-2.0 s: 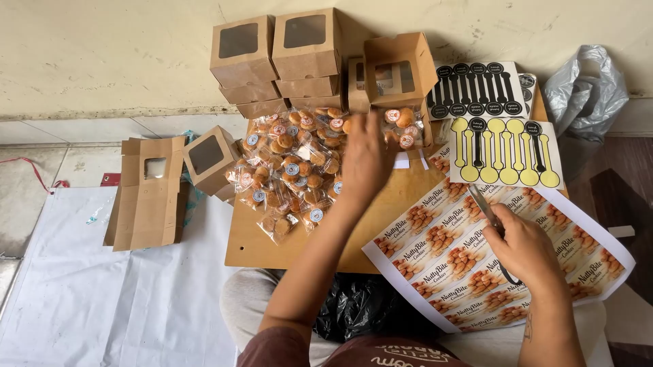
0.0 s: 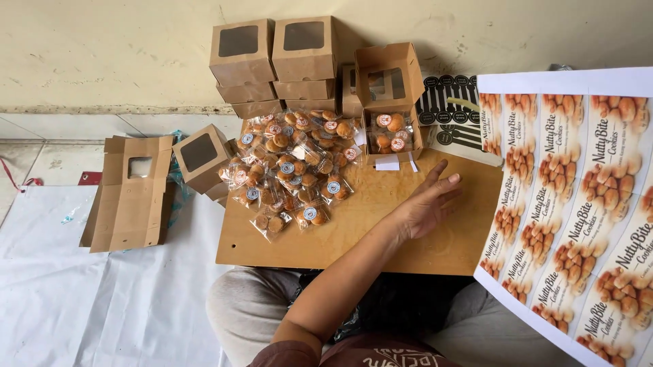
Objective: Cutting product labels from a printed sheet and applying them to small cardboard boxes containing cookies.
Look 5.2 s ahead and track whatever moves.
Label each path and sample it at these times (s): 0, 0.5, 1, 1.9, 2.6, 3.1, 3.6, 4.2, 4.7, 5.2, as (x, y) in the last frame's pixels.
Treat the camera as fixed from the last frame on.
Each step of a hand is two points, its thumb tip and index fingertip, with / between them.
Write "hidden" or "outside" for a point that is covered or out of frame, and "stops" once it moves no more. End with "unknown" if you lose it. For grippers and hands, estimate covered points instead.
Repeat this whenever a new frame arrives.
black-handled scissors: hidden hidden (462, 173) (412, 211) (411, 245) (412, 260) (413, 273) (415, 260) (416, 255) (414, 255)
printed NuttyBite label sheet: hidden (488, 217) (479, 240) (465, 249) (464, 209) (460, 208) (466, 208) (461, 206) (457, 202) (454, 199)
left hand: (459, 175)/(445, 163) (376, 170)/(381, 170) (401, 205)/(403, 211) (392, 212)/(393, 200) (383, 165)/(381, 181) (387, 174)/(386, 193) (393, 187)/(392, 198) (389, 194)/(392, 203) (390, 197)/(391, 206) (388, 200)/(389, 206)

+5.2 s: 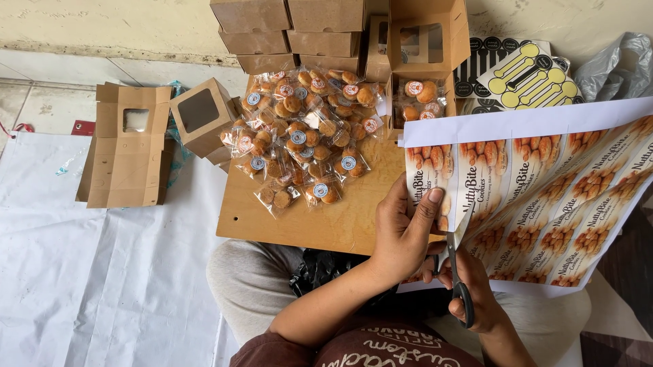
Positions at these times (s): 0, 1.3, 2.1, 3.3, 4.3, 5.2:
left hand: (435, 191)/(434, 197) (435, 193)/(433, 179) (435, 195)/(431, 192) (435, 198)/(434, 189) (431, 197)/(431, 188) (432, 200)/(433, 198)
right hand: (453, 303)/(424, 252) (453, 305)/(427, 252) (450, 308)/(427, 243) (447, 305)/(426, 259) (441, 296)/(429, 256) (443, 295)/(428, 253)

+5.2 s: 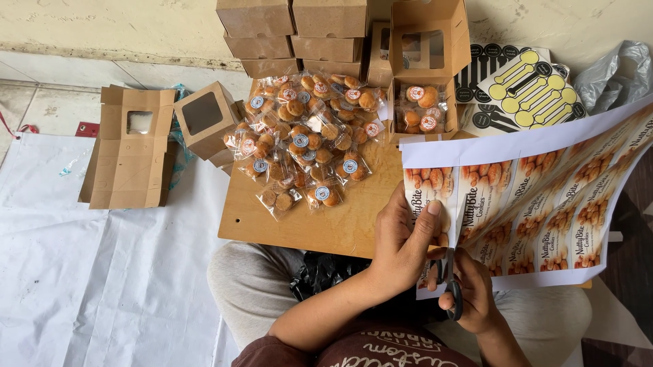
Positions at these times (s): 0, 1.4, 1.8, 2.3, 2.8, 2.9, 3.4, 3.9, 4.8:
black-handled scissors: (450, 260) (450, 271) (450, 274) (451, 276) (451, 277) (451, 278) (452, 277) (456, 277) (461, 271)
printed NuttyBite label sheet: (525, 204) (526, 216) (528, 218) (532, 221) (535, 226) (536, 225) (539, 227) (543, 227) (562, 231)
left hand: (434, 203)/(435, 201) (441, 214)/(432, 218) (443, 217)/(436, 217) (443, 219)/(438, 222) (444, 221)/(431, 233) (445, 222)/(432, 233) (448, 223)/(438, 231) (450, 226)/(437, 234) (456, 229)/(444, 231)
right hand: (444, 298)/(430, 257) (445, 306)/(432, 261) (446, 306)/(435, 268) (444, 308)/(435, 268) (446, 309)/(436, 263) (446, 308)/(437, 263) (447, 307)/(438, 263) (448, 304)/(441, 264) (452, 275)/(445, 260)

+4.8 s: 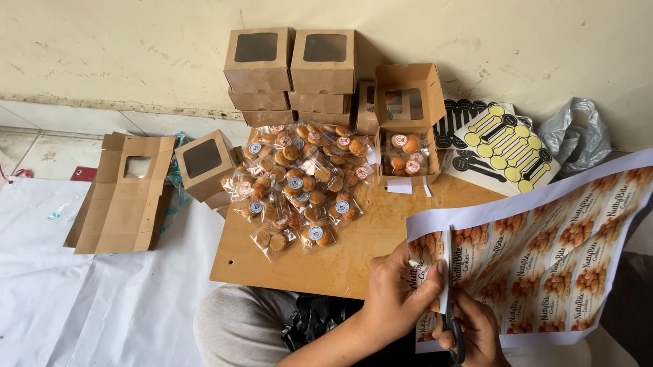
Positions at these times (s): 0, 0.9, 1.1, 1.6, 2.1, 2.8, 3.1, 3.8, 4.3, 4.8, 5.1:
black-handled scissors: (450, 311) (462, 302) (462, 298) (456, 309) (450, 305) (448, 303) (448, 303) (430, 262) (418, 251) (446, 227) (481, 226)
printed NuttyBite label sheet: (531, 265) (557, 271) (549, 264) (534, 271) (523, 278) (530, 280) (530, 280) (515, 275) (499, 271) stops
single NuttyBite label: hidden hidden hidden hidden hidden hidden hidden hidden (399, 239) (399, 242) (416, 271)
left hand: (438, 266)/(428, 269) (452, 275)/(447, 273) (450, 272)/(442, 271) (443, 282)/(429, 288) (432, 249)/(423, 265) (436, 256)/(423, 277) (436, 258)/(418, 282) (422, 231)/(409, 270) (409, 219)/(401, 255) (411, 229)/(409, 225) (435, 267)/(417, 260)
right hand: (442, 316)/(434, 300) (467, 287)/(458, 269) (464, 303)/(464, 281) (440, 328)/(439, 285) (448, 332)/(422, 278) (442, 335)/(425, 289) (441, 335)/(427, 280) (422, 295)/(416, 264) (415, 276)/(413, 251) (452, 259)/(422, 239) (430, 254)/(449, 232)

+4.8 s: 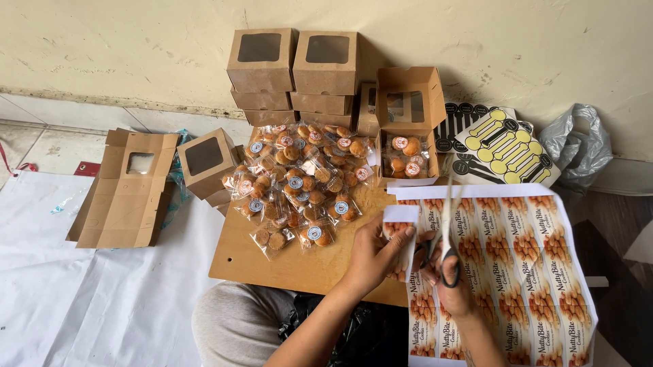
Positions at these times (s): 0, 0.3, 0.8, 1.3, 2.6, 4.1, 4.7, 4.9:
black-handled scissors: (446, 229) (481, 230) (492, 237) (444, 256) (433, 284) (435, 253) (457, 254) (446, 283)
single NuttyBite label: (399, 243) (415, 272) (397, 244) (376, 233) (387, 246) (394, 240) (394, 245) (388, 254)
small white paper offcut: hidden hidden hidden hidden (444, 240) hidden (402, 227) (402, 227)
left hand: (411, 230)/(409, 226) (434, 269)/(416, 262) (422, 246)/(430, 225) (402, 232)/(406, 215) (419, 244)/(425, 252) (421, 241)/(420, 224) (426, 252)/(430, 258) (424, 259)/(428, 252)
right hand: (451, 261)/(422, 241) (429, 256)/(449, 234) (431, 240)/(455, 231) (433, 294)/(423, 264) (419, 323)/(416, 297) (421, 274)/(418, 260) (437, 278)/(429, 265) (431, 315)/(429, 304)

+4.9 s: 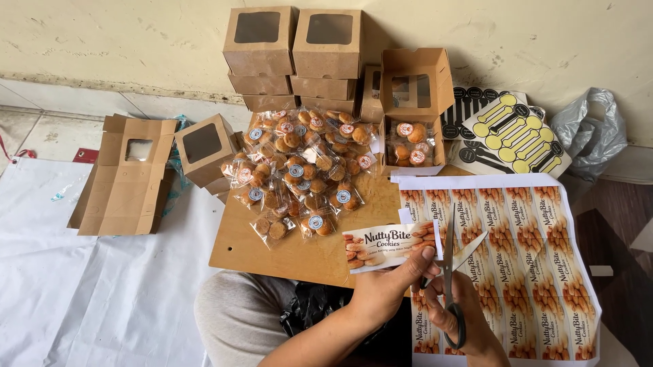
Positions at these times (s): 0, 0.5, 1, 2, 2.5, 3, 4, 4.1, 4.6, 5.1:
black-handled scissors: (449, 275) (441, 293) (446, 296) (448, 295) (446, 295) (443, 297) (452, 300) (451, 300) (444, 300) (445, 303)
single NuttyBite label: (391, 246) (396, 257) (401, 262) (399, 257) (397, 258) (395, 262) (407, 273) (406, 273) (397, 272) (402, 295)
left hand: (428, 252)/(431, 244) (437, 262)/(445, 257) (442, 266)/(440, 284) (440, 267)/(437, 283) (438, 269)/(441, 276) (437, 271)/(437, 278) (449, 283)/(449, 279) (449, 285)/(452, 269) (437, 272)/(437, 296) (450, 284)/(429, 300)
right hand: (434, 307)/(432, 295) (434, 338)/(432, 315) (436, 340)/(418, 298) (437, 339)/(419, 304) (444, 342)/(427, 313) (436, 342)/(424, 316) (440, 336)/(453, 318) (439, 340)/(459, 321) (432, 340)/(426, 315) (426, 333)/(415, 301)

